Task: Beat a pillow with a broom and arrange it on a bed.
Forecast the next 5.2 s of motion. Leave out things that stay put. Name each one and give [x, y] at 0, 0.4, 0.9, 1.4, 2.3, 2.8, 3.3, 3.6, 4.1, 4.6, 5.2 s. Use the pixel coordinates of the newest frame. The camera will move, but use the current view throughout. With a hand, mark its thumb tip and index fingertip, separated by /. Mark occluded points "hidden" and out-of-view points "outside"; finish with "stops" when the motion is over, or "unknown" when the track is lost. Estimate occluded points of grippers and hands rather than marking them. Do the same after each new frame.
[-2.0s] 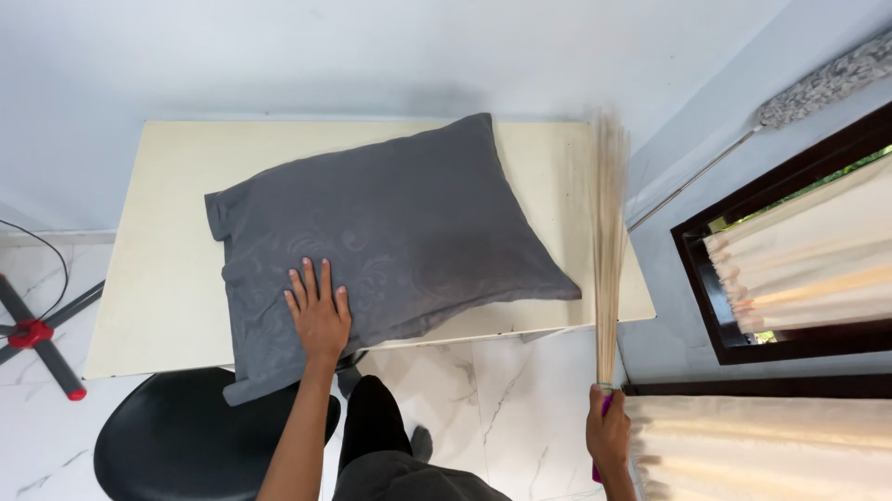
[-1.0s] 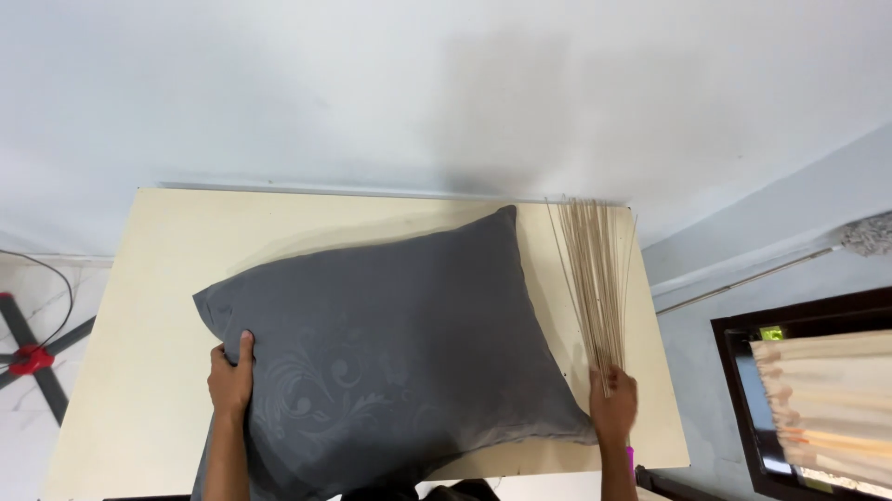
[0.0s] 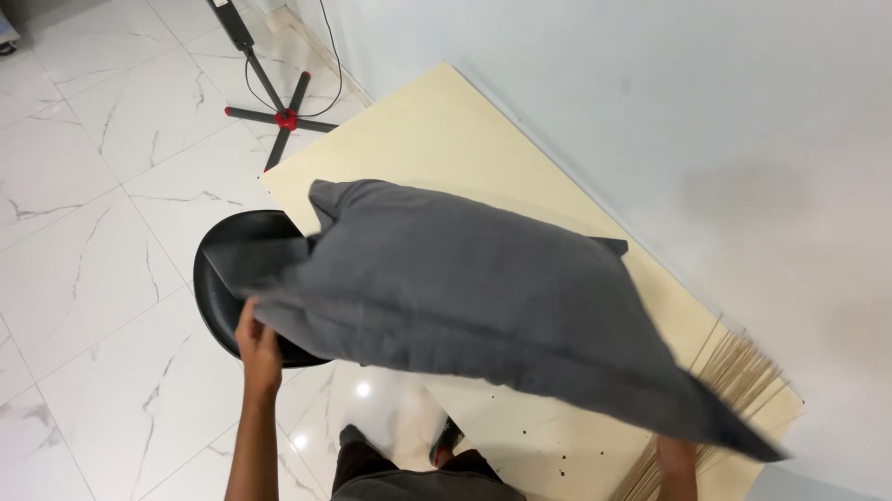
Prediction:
gray pillow: [467, 299] [481, 353] [451, 352] [141, 397] outside outside outside outside outside outside outside
left hand: [273, 317]/[272, 293] [344, 323]/[321, 307] [266, 371]/[258, 340] outside outside outside outside outside outside outside outside
right hand: [669, 399]/[691, 386] [645, 391]/[634, 393] [630, 346]/[631, 338] [289, 209]/[298, 208] outside outside outside outside outside outside outside

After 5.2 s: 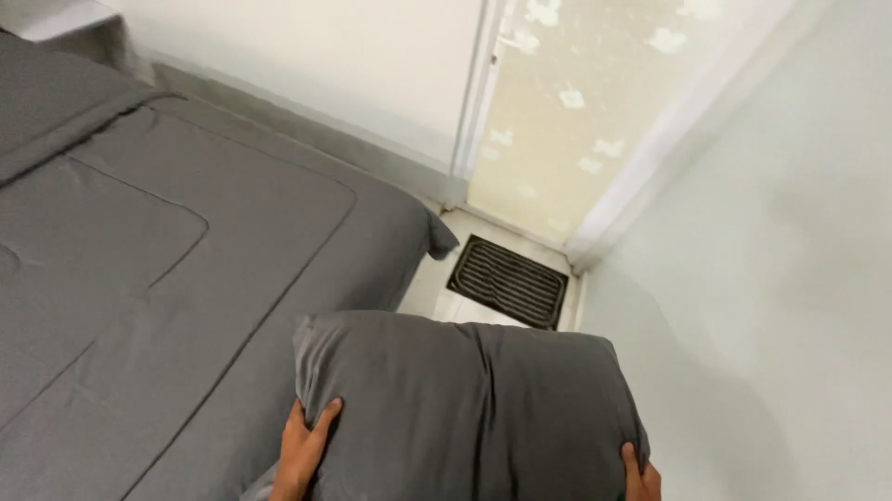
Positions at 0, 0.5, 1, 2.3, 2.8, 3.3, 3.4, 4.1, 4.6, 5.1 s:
gray pillow: [471, 417] [432, 251] [387, 185] [170, 90] [35, 100] outside [7, 85] [43, 110] outside outside
left hand: [337, 398]/[309, 390] [320, 246]/[297, 258] [293, 172]/[268, 193] [101, 123]/[95, 141] [89, 145]/[104, 176] outside outside outside outside [106, 104]/[97, 110]
right hand: [628, 428]/[624, 439] [549, 237]/[548, 249] [484, 175]/[485, 177] [204, 25]/[226, 37] outside outside outside outside outside outside

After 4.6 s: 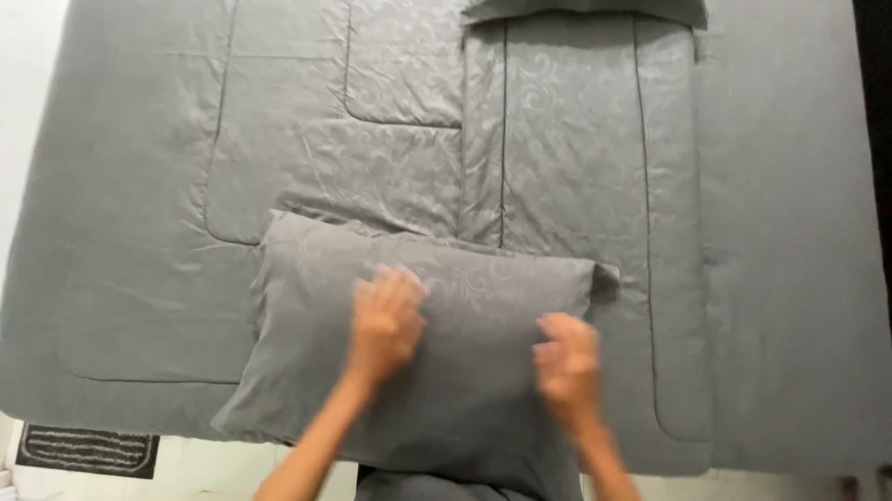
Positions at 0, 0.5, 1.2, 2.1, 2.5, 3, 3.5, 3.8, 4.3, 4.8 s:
gray pillow: [415, 355] [460, 319] [491, 333] [482, 251] [472, 302] [456, 308] [440, 333] [447, 330] [454, 322] [458, 301]
left hand: [412, 321]/[411, 290] [263, 360]/[235, 334] [340, 260]/[327, 250] [264, 344]/[258, 330] [299, 341]/[295, 316] [325, 310]/[306, 294] [415, 234]/[407, 214] [260, 276]/[242, 266] [390, 320]/[385, 280] [324, 241]/[307, 247]
right hand: [545, 349]/[548, 325] [652, 395]/[660, 376] [685, 303]/[677, 298] [730, 410]/[727, 411] [687, 376]/[682, 362] [566, 270]/[573, 246] [452, 234]/[453, 214] [597, 213]/[601, 206] [558, 323]/[568, 291] [601, 244]/[597, 254]

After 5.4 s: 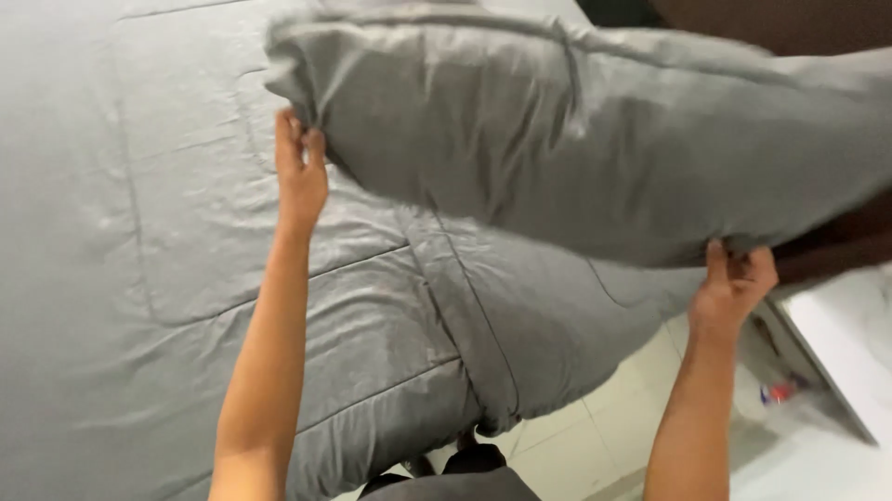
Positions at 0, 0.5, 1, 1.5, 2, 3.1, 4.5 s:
gray pillow: [571, 139] [511, 234] [508, 263] [534, 252] [524, 207] [517, 259] [500, 219]
left hand: [316, 136]/[296, 110] [354, 215]/[357, 216] [476, 335]/[440, 332] [493, 253]/[447, 252] [465, 297]/[417, 297] [478, 355]/[449, 365] [359, 142]/[352, 147]
right hand: [707, 245]/[717, 254] [569, 405]/[561, 395] [619, 286]/[630, 274] [607, 219]/[604, 229] [631, 244]/[632, 231] [622, 287]/[630, 280] [524, 86]/[527, 87]

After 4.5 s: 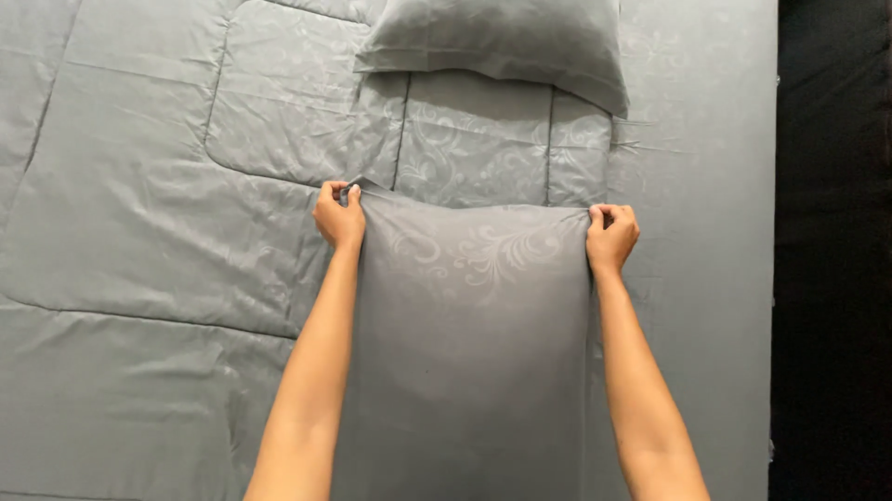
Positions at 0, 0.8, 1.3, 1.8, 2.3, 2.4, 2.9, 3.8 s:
gray pillow: [471, 355] [483, 382] stops
left hand: [354, 185]/[343, 186] [273, 444]/[249, 415] outside outside outside outside outside outside
right hand: [594, 205]/[598, 207] [599, 400]/[605, 377] [606, 500]/[620, 482] outside outside outside outside outside

